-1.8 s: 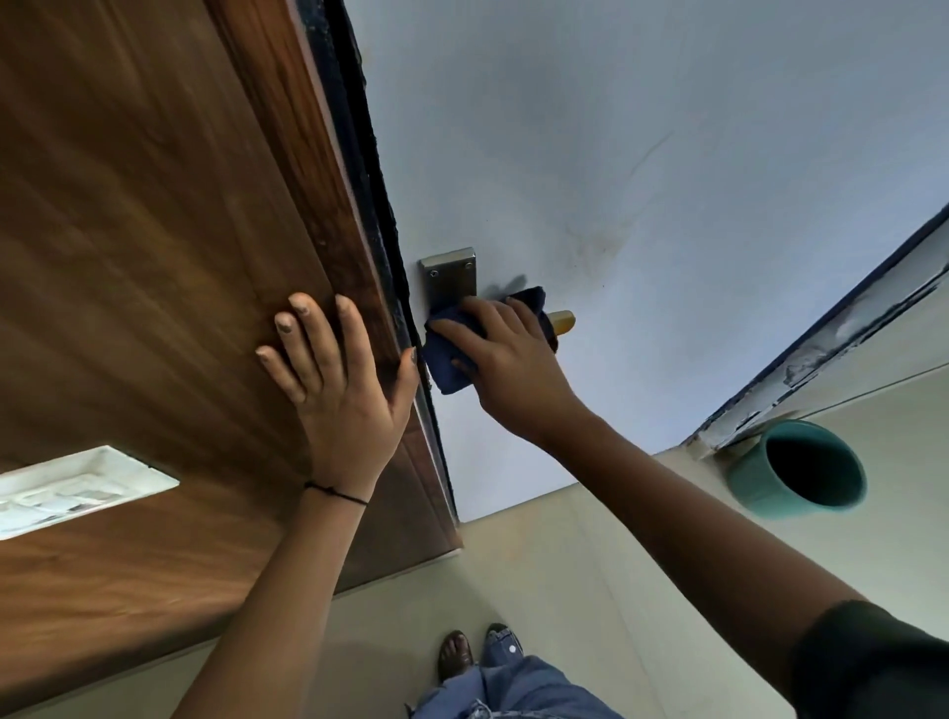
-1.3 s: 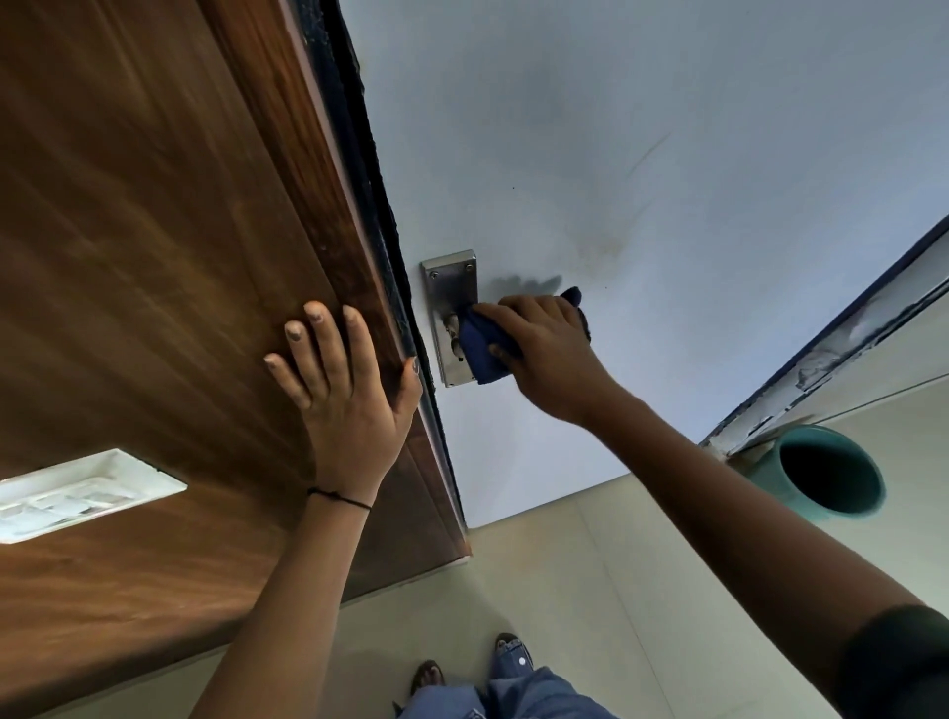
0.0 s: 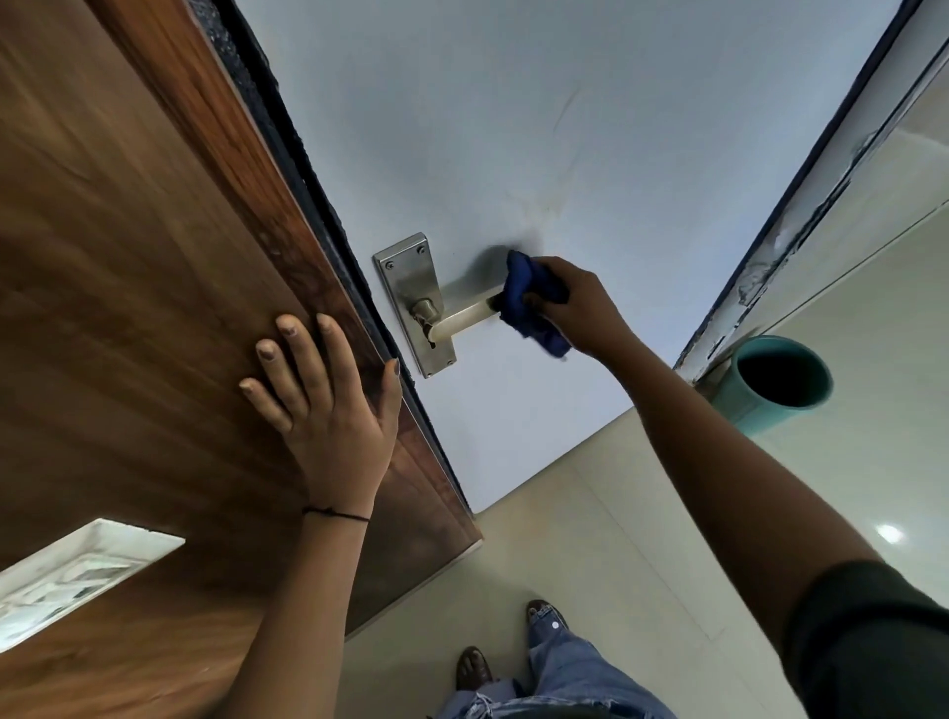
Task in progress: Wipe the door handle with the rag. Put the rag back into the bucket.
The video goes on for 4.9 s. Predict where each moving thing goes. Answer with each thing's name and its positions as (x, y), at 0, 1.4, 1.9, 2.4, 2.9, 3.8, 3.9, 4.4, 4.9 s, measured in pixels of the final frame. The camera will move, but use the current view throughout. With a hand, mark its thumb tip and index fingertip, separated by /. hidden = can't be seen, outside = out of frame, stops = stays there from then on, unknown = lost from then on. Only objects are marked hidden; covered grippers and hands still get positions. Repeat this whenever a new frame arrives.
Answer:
dark blue rag: (529, 302) (433, 343) (449, 329) (543, 306) (506, 305) (540, 317) (530, 323) (489, 366) (840, 343)
left hand: (382, 355)/(317, 317) (378, 361)/(312, 313) (370, 366)/(310, 317) (371, 369)/(314, 320) (386, 359)/(317, 317) (382, 366)/(319, 320) (382, 366)/(318, 319) (423, 374)/(371, 308) (821, 311)/(823, 327)
right hand: (531, 300)/(523, 275) (454, 340)/(430, 329) (445, 347)/(440, 332) (568, 298)/(555, 275) (537, 318)/(508, 274) (538, 298)/(519, 279) (542, 309)/(517, 289) (503, 357)/(494, 323) (891, 333)/(849, 322)

